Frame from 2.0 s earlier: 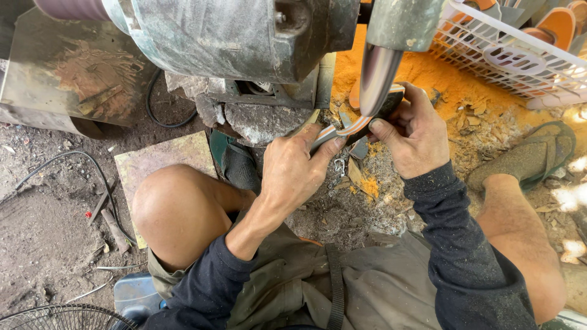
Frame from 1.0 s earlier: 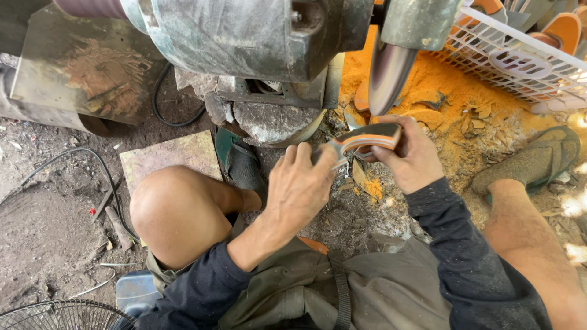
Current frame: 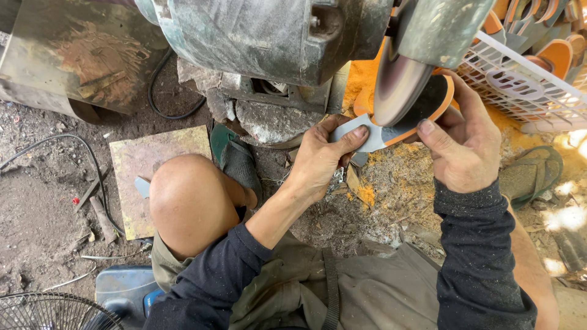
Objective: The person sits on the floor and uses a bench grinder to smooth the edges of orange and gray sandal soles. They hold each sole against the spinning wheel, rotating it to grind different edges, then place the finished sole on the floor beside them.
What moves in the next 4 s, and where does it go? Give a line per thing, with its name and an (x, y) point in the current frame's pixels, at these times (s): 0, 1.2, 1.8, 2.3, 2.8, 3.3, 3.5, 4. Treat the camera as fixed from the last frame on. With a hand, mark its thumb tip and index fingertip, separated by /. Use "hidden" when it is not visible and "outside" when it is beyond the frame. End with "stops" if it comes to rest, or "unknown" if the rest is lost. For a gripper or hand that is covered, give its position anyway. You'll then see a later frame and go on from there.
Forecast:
black sole with orange edge and gray tip: (404, 130) (399, 122) (410, 131) (417, 135) (407, 155) (411, 133) (413, 123) (394, 136)
left hand: (365, 132)/(362, 133) (351, 127)/(350, 126) (343, 127)/(342, 130) (339, 128)/(340, 131) (344, 148)/(337, 137) (352, 127)/(350, 129) (355, 117)/(355, 125) (337, 127)/(339, 132)
right hand: (425, 125)/(443, 72) (405, 125)/(427, 81) (394, 139)/(422, 99) (390, 147)/(419, 108) (391, 168)/(416, 132) (414, 135)/(427, 94) (418, 121)/(433, 79) (394, 141)/(410, 107)

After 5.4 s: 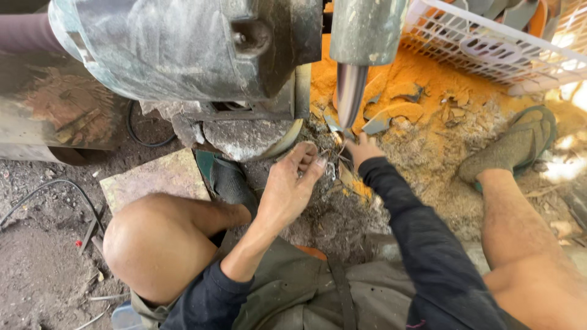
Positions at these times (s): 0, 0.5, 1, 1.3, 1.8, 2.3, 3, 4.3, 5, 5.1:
brown sole with orange edge and gray tip: (347, 147) (343, 142) (387, 170) (400, 157) (394, 140) (394, 145) (391, 147) (377, 142) (375, 150) (375, 150)
left hand: (322, 161)/(316, 155) (323, 173)/(316, 171) (385, 211)/(385, 193) (404, 188)/(412, 182) (403, 162)/(411, 153) (403, 166)/(410, 154) (397, 196)/(366, 159) (407, 170)/(408, 158) (408, 181)/(403, 187) (406, 183)/(402, 189)
right hand: (361, 160)/(348, 143) (352, 137)/(350, 128) (400, 123)/(371, 126) (382, 126)/(368, 114) (370, 100)/(359, 89) (366, 106)/(356, 97) (397, 119)/(391, 113) (377, 121)/(367, 101) stops

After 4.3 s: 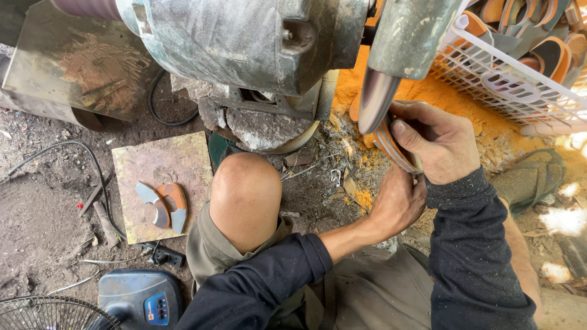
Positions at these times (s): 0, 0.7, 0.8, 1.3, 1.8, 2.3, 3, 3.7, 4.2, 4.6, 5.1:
brown sole with orange edge and gray tip: (393, 148) (390, 155) (389, 156) (384, 153) (383, 146) (383, 138) (384, 130) (380, 156) (411, 123) (400, 113) (406, 106)
left hand: (416, 181)/(419, 170) (417, 190)/(411, 195) (415, 191)/(410, 197) (402, 193)/(394, 189) (394, 189)/(391, 190) (392, 176)/(387, 186) (390, 161)/(385, 170) (349, 158)/(332, 126) (387, 153)/(396, 153) (383, 137)/(389, 139) (385, 135)/(392, 138)
right hand: (397, 128)/(390, 108) (399, 128)/(394, 109) (398, 129)/(393, 109) (397, 126)/(396, 107) (400, 119)/(401, 101) (402, 109)/(405, 92) (403, 94)/(408, 83) (398, 174)/(394, 152) (444, 108)/(423, 115) (435, 99)/(416, 109) (437, 95)/(416, 102)

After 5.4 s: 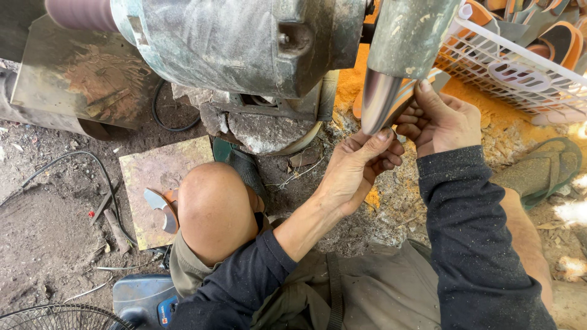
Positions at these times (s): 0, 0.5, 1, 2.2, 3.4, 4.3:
brown sole with orange edge and gray tip: (402, 104) (396, 107) (391, 119) (381, 143) (383, 137) (384, 129)
left hand: (385, 134)/(394, 137) (385, 136)/(397, 140) (391, 141)/(400, 143) (397, 167)/(404, 163) (359, 163)/(347, 159) (359, 154)/(349, 140)
right hand: (427, 84)/(410, 95) (413, 80)/(407, 89) (403, 85)/(399, 87) (383, 123)/(385, 114) (399, 139)/(425, 99) (399, 126)/(420, 89)

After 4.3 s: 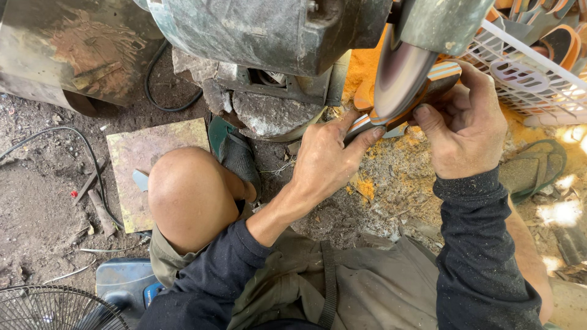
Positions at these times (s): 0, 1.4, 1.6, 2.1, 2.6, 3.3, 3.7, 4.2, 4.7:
brown sole with orange edge and gray tip: (405, 108) (380, 123) (381, 123) (377, 126) (375, 135) (409, 118) (415, 113) (415, 112) (409, 117)
left hand: (378, 133)/(366, 119) (363, 140)/(345, 138) (361, 141)/(343, 136) (358, 143)/(337, 140) (336, 167)/(339, 145) (369, 130)/(365, 122) (369, 123)/(368, 117) (366, 121)/(367, 116) (360, 120)/(361, 123)
right hand: (422, 106)/(448, 67) (397, 120)/(416, 88) (395, 123)/(412, 92) (388, 129)/(402, 102) (388, 147)/(392, 121) (426, 125)/(442, 69) (427, 112)/(447, 56) (421, 109)/(444, 57) (414, 113)/(439, 67)

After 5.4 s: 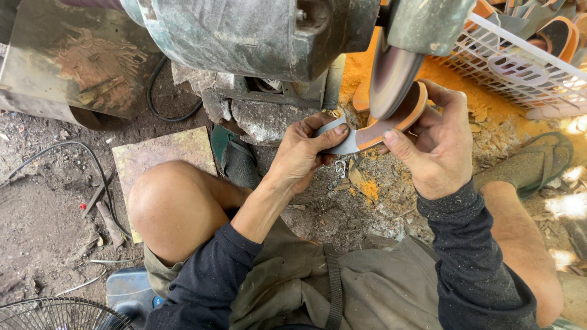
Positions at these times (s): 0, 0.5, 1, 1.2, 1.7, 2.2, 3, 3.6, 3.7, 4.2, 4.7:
brown sole with orange edge and gray tip: (385, 129) (379, 134) (376, 147) (377, 151) (386, 149) (366, 185) outside hidden hidden hidden hidden
orange sole with gray tip: hidden hidden hidden hidden hidden (413, 118) (413, 118) (428, 122) (433, 124) (420, 121) (422, 146)
left hand: (341, 128)/(342, 127) (339, 131)/(337, 132) (336, 142)/(334, 140) (340, 152)/(330, 135) (341, 151)/(335, 134) (351, 166)/(344, 146) (356, 146)/(357, 147) (362, 147)/(364, 151) (364, 149)/(367, 152) (391, 165)/(389, 155) (408, 180)/(408, 180)
right hand: (390, 133)/(420, 89) (386, 143)/(417, 101) (381, 161)/(409, 124) (389, 161)/(412, 129) (412, 147)/(421, 124) (372, 185)/(377, 152) (576, 51)/(580, 42) (399, 125)/(406, 112) (401, 125)/(411, 110) (399, 152)/(404, 116) (440, 125)/(423, 108)

